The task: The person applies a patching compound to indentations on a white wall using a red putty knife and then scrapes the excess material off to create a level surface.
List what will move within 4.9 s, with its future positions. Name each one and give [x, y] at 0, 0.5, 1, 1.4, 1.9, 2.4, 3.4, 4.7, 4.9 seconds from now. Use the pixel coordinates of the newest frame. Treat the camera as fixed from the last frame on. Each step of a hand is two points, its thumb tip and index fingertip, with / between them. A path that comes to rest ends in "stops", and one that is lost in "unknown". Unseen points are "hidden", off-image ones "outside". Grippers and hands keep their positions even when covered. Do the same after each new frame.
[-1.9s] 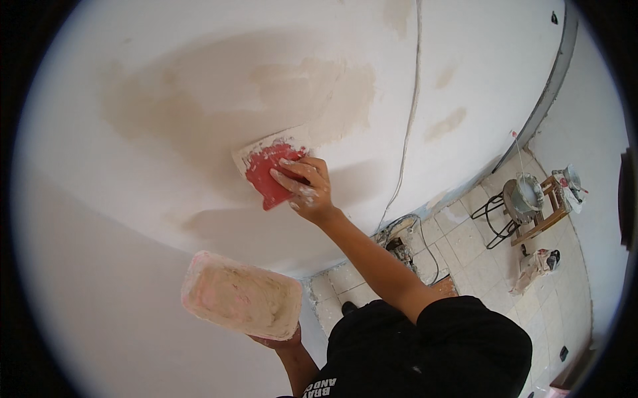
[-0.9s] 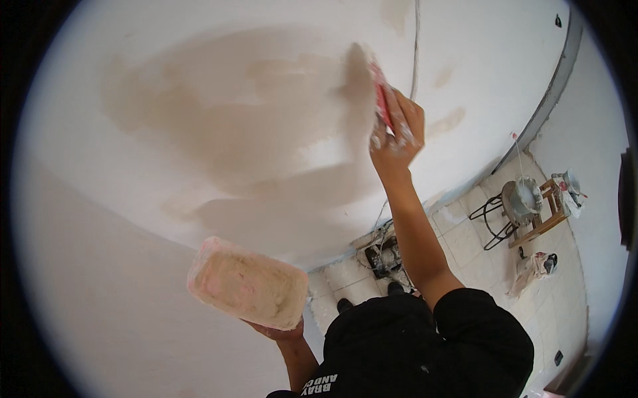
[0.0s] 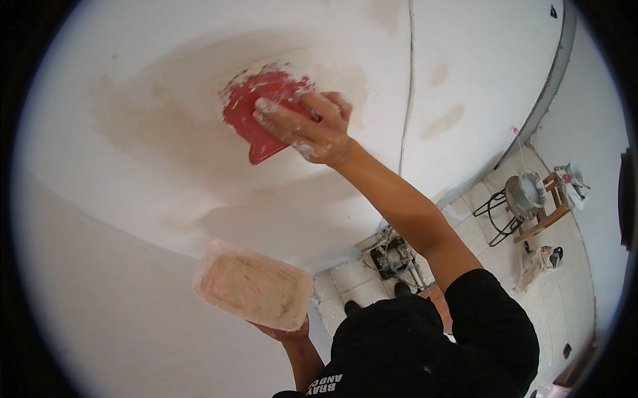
red putty knife: [265, 109] [269, 123] [318, 98] [258, 163] [244, 164] [261, 61] [325, 23] [244, 92] [248, 67]
left hand: [252, 322]/[243, 285] [261, 310]/[236, 287] [242, 319]/[240, 286] [252, 319]/[236, 286] [243, 315]/[239, 281] [245, 320]/[234, 288] [239, 321]/[235, 288] [237, 314]/[241, 281] [257, 323]/[235, 290]
right hand: [276, 125]/[261, 115] [282, 142]/[263, 131] [333, 117]/[324, 92] [271, 175]/[256, 157] [254, 175]/[236, 159] [261, 63]/[269, 62] [322, 26]/[346, 28] [249, 92]/[271, 79] [248, 71]/[277, 55]

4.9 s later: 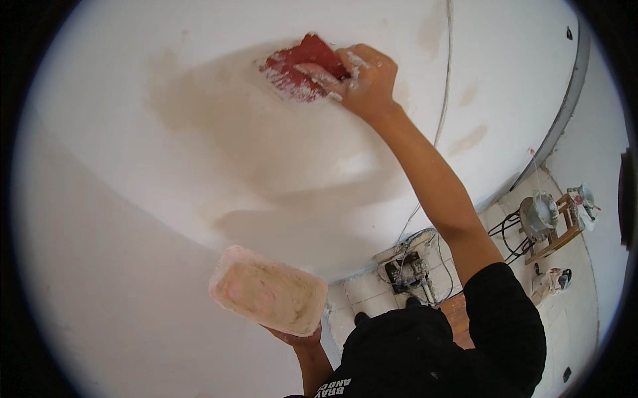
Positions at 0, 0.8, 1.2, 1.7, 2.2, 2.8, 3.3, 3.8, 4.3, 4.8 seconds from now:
red putty knife: [302, 69] [285, 111] [279, 180] [322, 115] [230, 120] [278, 170] [284, 147] [231, 117] [284, 184] [261, 183]
pink plastic tub of patching compound: [269, 292] [273, 292] [266, 290] [266, 292] [262, 288] hidden hidden [258, 288] [252, 290] [252, 289]
left hand: [280, 328]/[259, 293] [258, 319]/[264, 286] [252, 315]/[263, 282] [255, 321]/[258, 289] [251, 317]/[256, 283] unknown
right hand: [302, 72]/[331, 61] [288, 137]/[273, 123] [292, 200]/[278, 193] [328, 143]/[317, 117] [254, 143]/[227, 143] [299, 190]/[277, 184] [293, 168]/[275, 149] [253, 131]/[226, 129] [303, 195]/[284, 190] [273, 195]/[250, 179]

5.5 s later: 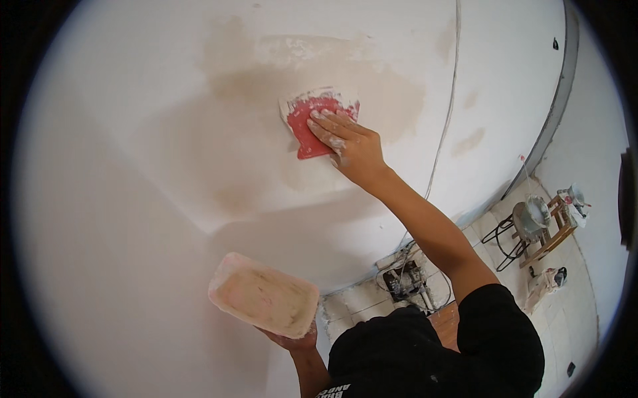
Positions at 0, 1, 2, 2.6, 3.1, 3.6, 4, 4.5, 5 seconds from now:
red putty knife: [318, 120] [317, 65] [294, 67] [305, 61] [301, 21] [410, 9] [282, 119] [280, 71] [294, 42]
right hand: [331, 138]/[311, 121] [324, 90]/[312, 65] [313, 84]/[301, 59] [303, 75]/[299, 56] [300, 17]/[338, 21] outside [296, 136]/[285, 116] [291, 91]/[273, 75] [315, 69]/[307, 51]

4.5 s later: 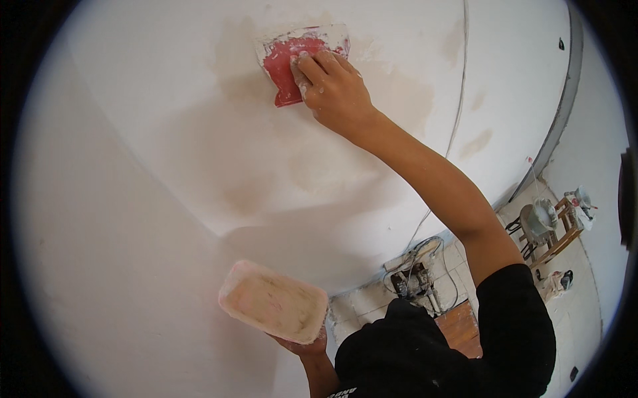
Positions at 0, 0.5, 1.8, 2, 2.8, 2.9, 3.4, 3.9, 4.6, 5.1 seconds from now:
red putty knife: [299, 63] [315, 33] [352, 55] [379, 23] [320, 42] [320, 42] [316, 100] [343, 11] [323, 56] [329, 51]
pink plastic tub of patching compound: [273, 301] [272, 303] [270, 321] [277, 314] [284, 302] [285, 301] [287, 290] [281, 299] [291, 287] [299, 278]
left hand: [263, 329]/[268, 295] [273, 335]/[263, 301] [266, 350]/[265, 315] [275, 345]/[270, 315] [276, 331]/[276, 297] [275, 332]/[276, 298] [272, 320]/[280, 286] [270, 326]/[274, 294] unknown
right hand: [310, 83]/[292, 66] [336, 61]/[327, 42] [353, 56]/[369, 57] [374, 30]/[377, 20] [348, 63]/[331, 31] [339, 63]/[322, 36] [343, 114]/[328, 93] [346, 23]/[375, 21] [339, 76]/[333, 59] [348, 76]/[339, 52]

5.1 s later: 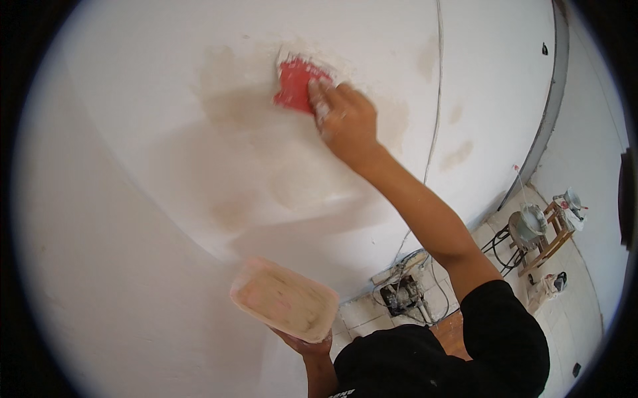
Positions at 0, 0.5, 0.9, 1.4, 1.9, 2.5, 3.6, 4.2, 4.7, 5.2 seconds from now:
red putty knife: [302, 82] [265, 82] [275, 121] [259, 48] [249, 59] [277, 85] [349, 74] [264, 176] [408, 57] [345, 179]
pink plastic tub of patching compound: [284, 299] [281, 302] [272, 306] [274, 305] [275, 300] [277, 304] [268, 327] [275, 306] [281, 300] [295, 288]
left hand: [291, 326]/[268, 301] [272, 330]/[268, 301] [278, 333]/[256, 310] [268, 332]/[260, 304] [282, 325]/[255, 305] [284, 329]/[264, 304] [283, 353]/[252, 333] [285, 329]/[255, 311] [274, 328]/[264, 299] [288, 301]/[272, 277]
right hand: [321, 106]/[311, 83] [292, 104]/[278, 79] [278, 139]/[274, 121] [265, 38]/[299, 36] [274, 74]/[264, 56] [299, 108]/[278, 85] [352, 70]/[361, 70] [276, 190]/[271, 172] [406, 63]/[406, 61] [354, 189]/[351, 167]

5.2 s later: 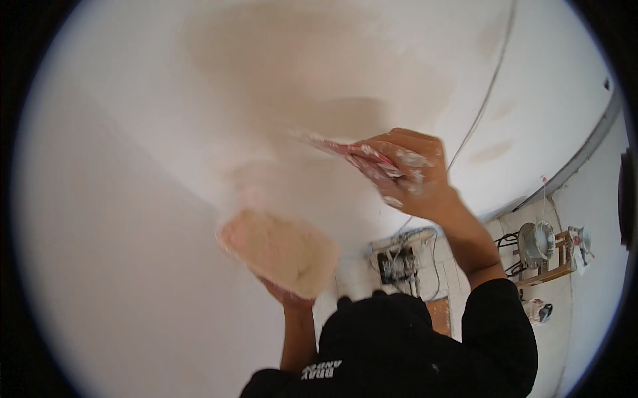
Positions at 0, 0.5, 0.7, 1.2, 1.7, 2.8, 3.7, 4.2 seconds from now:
red putty knife: [347, 152] [323, 242] [311, 254] [356, 225] [444, 74] [341, 120] [436, 53] [424, 93]
pink plastic tub of patching compound: [278, 253] [285, 230] [283, 230] [299, 222] [308, 233] [292, 243] [285, 245] [278, 243]
left hand: [266, 267]/[258, 235] [256, 262]/[265, 226] [259, 267]/[266, 230] [269, 250]/[280, 221] [280, 265]/[283, 227] [274, 272]/[268, 239] [281, 281]/[258, 244] [272, 280]/[249, 240]
right hand: [355, 166]/[356, 140] [344, 244]/[340, 228] [345, 253]/[340, 244] [355, 216]/[351, 206] [452, 93]/[461, 75] [350, 146]/[343, 115] [437, 82]/[443, 50] [419, 116]/[430, 78]

